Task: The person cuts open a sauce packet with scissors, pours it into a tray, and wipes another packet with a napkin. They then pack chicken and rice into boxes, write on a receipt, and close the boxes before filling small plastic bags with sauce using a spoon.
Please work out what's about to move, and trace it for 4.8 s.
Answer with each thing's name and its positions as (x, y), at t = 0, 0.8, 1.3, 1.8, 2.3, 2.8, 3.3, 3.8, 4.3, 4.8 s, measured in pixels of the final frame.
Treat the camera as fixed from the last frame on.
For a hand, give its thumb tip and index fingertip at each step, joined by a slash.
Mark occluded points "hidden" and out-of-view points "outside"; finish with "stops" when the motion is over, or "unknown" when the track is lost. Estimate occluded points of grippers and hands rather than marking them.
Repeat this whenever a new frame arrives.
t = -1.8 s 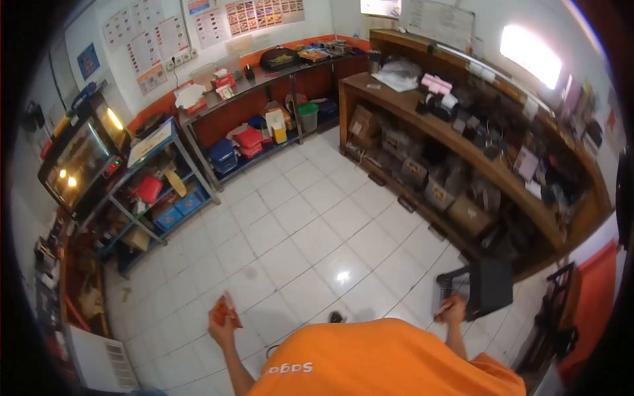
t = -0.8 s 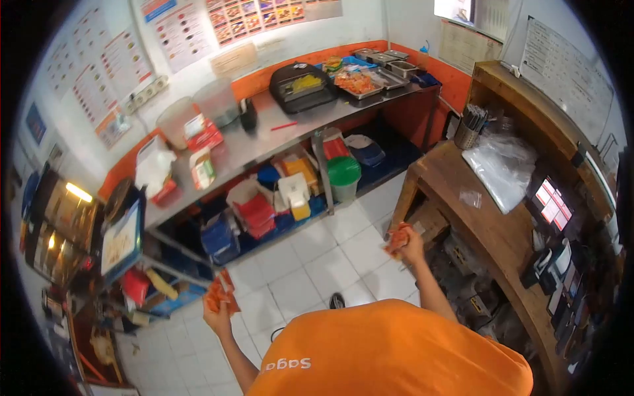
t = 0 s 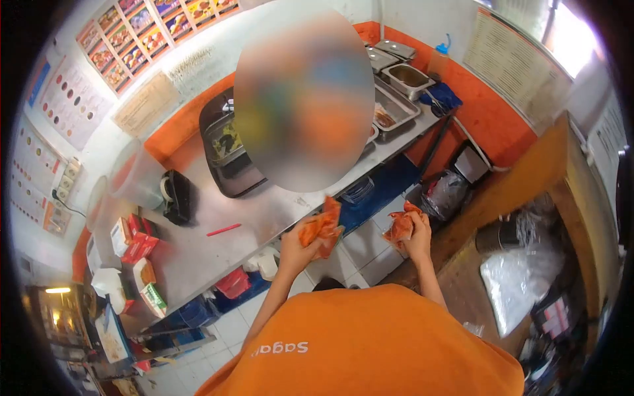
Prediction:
bunch of orange sauce packets: (321, 228) (322, 128) (325, 128) (327, 128) (327, 128) (327, 128) hidden hidden hidden hidden
bunch of orange sauce packets: (400, 227) (349, 129) hidden hidden hidden hidden hidden hidden hidden hidden
single orange sauce packet: hidden hidden hidden hidden hidden (322, 134) (330, 95) (313, 106) (318, 101) (318, 101)
black-handled scissors: hidden (427, 81) (435, 99) (440, 101) (433, 85) (390, 85) (344, 55) (372, 79) (354, 88) (350, 90)
left hand: (322, 238)/(317, 218) (344, 117)/(328, 104) (322, 126)/(316, 121) (317, 105)/(318, 100) (324, 123)/(312, 113) (319, 139)/(311, 139) (321, 91)/(307, 81) (308, 97)/(300, 87) (318, 92)/(313, 79) (320, 95)/(316, 78)
right hand: (402, 230)/(408, 216) (360, 128)/(348, 102) (441, 106)/(443, 98) (444, 110)/(447, 101) (438, 106)/(439, 93) (392, 108)/(392, 93) (335, 81)/(336, 69) (370, 98)/(363, 90) (369, 110)/(353, 108) (367, 113)/(353, 111)

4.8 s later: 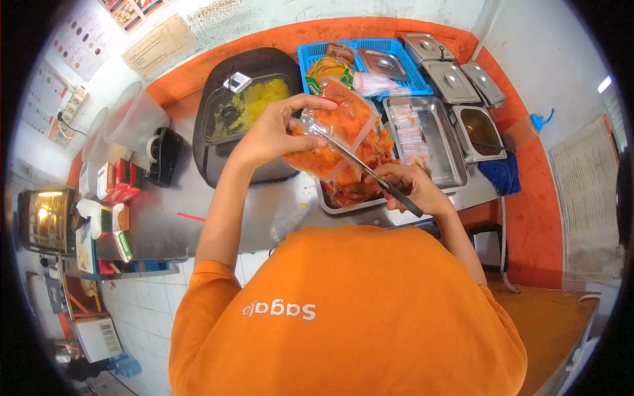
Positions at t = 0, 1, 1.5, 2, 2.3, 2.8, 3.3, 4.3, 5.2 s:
single orange sauce packet: (317, 156) (339, 168) (345, 146) (341, 167) (303, 165) (174, 248) (130, 310) hidden hidden
black-handled scissors: (369, 172) (366, 164) (453, 180) (499, 188) (489, 185) (354, 296) hidden hidden hidden
left hand: (323, 149)/(333, 112) (349, 161)/(356, 114) (351, 147)/(349, 125) (342, 153)/(337, 123) (288, 155)/(278, 136) (157, 244)/(147, 232) (125, 311)/(126, 308) (115, 341)/(118, 340) (94, 341)/(97, 341)
right hand: (381, 209)/(371, 179) (378, 198)/(351, 165) (443, 200)/(442, 175) (488, 193)/(498, 197) (485, 185)/(491, 186) (182, 254)/(176, 237) (126, 302)/(128, 300) (112, 317)/(112, 314) (110, 300)/(112, 297)

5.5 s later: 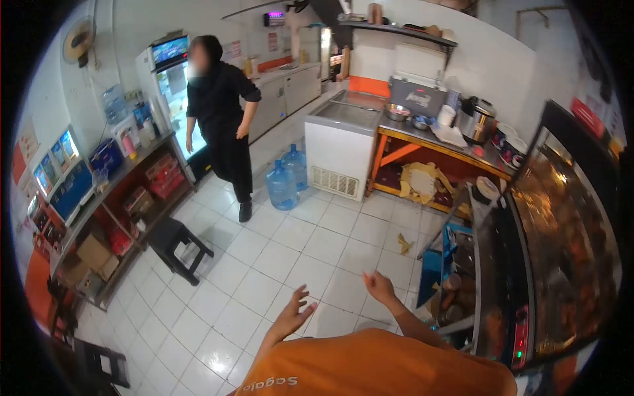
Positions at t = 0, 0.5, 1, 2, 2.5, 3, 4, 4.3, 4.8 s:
single orange sauce packet: hidden (276, 194) (236, 148) hidden hidden hidden hidden hidden hidden
clear plastic napkin bag with red print: hidden hidden hidden (346, 19) (346, 19) (345, 19) (299, 69) (271, 79) (249, 103)
left hand: (315, 306)/(305, 288) (269, 180)/(271, 183) (227, 142)/(229, 145) (228, 98)/(232, 101) (244, 89)/(245, 92) (281, 72)/(283, 74) (304, 69)/(305, 71) (281, 80)/(278, 85) (253, 109)/(248, 116)
right hand: (366, 282)/(370, 284) (326, 188)/(323, 185) (324, 178)/(327, 178) (280, 141)/(283, 145) (303, 48)/(304, 44) (342, 24)/(341, 18) (284, 73)/(287, 71) (260, 75)/(262, 72) (239, 97)/(239, 96)

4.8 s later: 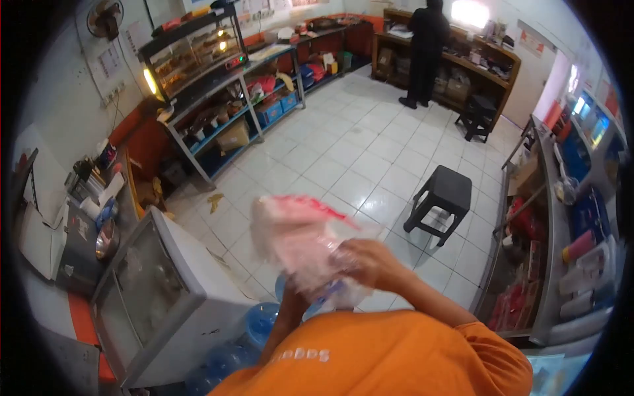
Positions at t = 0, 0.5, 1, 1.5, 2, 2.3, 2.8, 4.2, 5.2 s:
single orange sauce packet: hidden hidden hidden hidden hidden hidden hidden (311, 15) (327, 15)
clear plastic napkin bag with red print: (305, 247) (385, 122) (325, 66) (331, 43) (307, 34) (276, 25) stops
white paper napkins: hidden hidden hidden (351, 43) (331, 23) (336, 28) (348, 29) (313, 21) (328, 19)
left hand: (297, 253)/(318, 248) (348, 123)/(360, 130) (315, 77)/(320, 80) (322, 48)/(325, 50) (297, 35)/(300, 36) (270, 27)/(270, 27) (271, 26)/(266, 28) (305, 16)/(307, 17) (324, 15)/(321, 17)
right hand: (341, 271)/(340, 259) (388, 130)/(388, 126) (335, 59)/(332, 57) (344, 38)/(344, 38) (330, 18)/(330, 18) (335, 24)/(333, 25) (345, 25)/(344, 27) (315, 16)/(312, 16) (328, 16)/(326, 15)

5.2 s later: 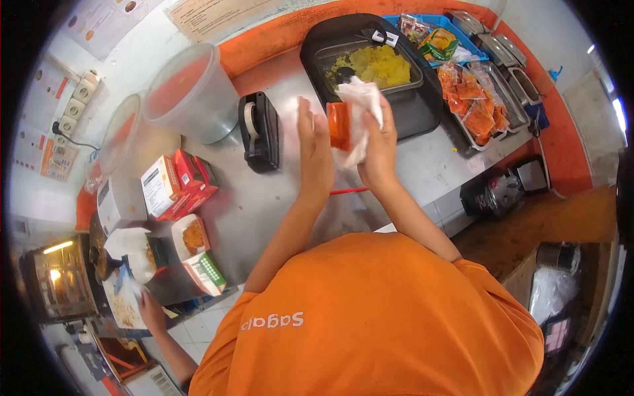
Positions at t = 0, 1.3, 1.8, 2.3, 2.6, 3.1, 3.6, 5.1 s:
single orange sauce packet: (339, 126) (244, 191) (151, 301) (128, 252) (144, 247) stops
white paper napkins: (361, 114) (253, 205) (307, 152) (303, 161) stops
white printed receipt: hidden hidden (142, 268) (142, 268) (142, 268) (144, 307) (173, 280) (171, 279)
red pen: (348, 191) (348, 191) (348, 191) (348, 191) (348, 191) (348, 191) (348, 191) (165, 287)
left hand: (310, 110)/(306, 98) (230, 209)/(236, 190) (144, 310)/(145, 298) (122, 257)/(116, 249) (140, 271)/(135, 266) (139, 302)/(133, 286) (149, 287)/(143, 281) (181, 298)/(174, 289)
right hand: (351, 123)/(352, 91) (270, 208)/(239, 213) (285, 148)/(284, 130) (148, 295)/(139, 292) (139, 278)/(129, 269) (145, 306)/(134, 294) (179, 284)/(173, 276) (164, 284)/(164, 282)

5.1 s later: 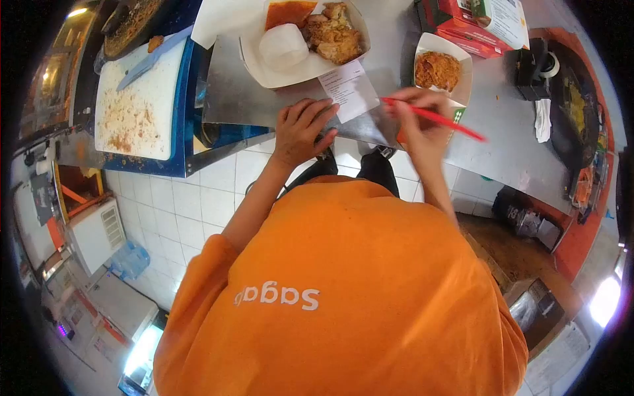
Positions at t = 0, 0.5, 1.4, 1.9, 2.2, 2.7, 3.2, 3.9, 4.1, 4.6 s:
red pen: (434, 118) (377, 109) (384, 114) (390, 102) (381, 66) (394, 59) stops
left hand: (334, 130)/(337, 109) (333, 129)/(335, 107) (334, 126)/(335, 107) (334, 127)/(335, 108) (330, 127)/(332, 105) (216, 13)/outside (280, 63)/(238, 42) (245, 41)/(229, 35) (259, 51)/(238, 42) (246, 41)/(232, 39)
right hand: (404, 104)/(420, 103) (350, 91)/(360, 94) (360, 97)/(370, 100) (367, 81)/(377, 82) (374, 82)/(393, 60) outside (341, 47)/(352, 11) (353, 10)/outside (349, 19)/outside (351, 10)/outside

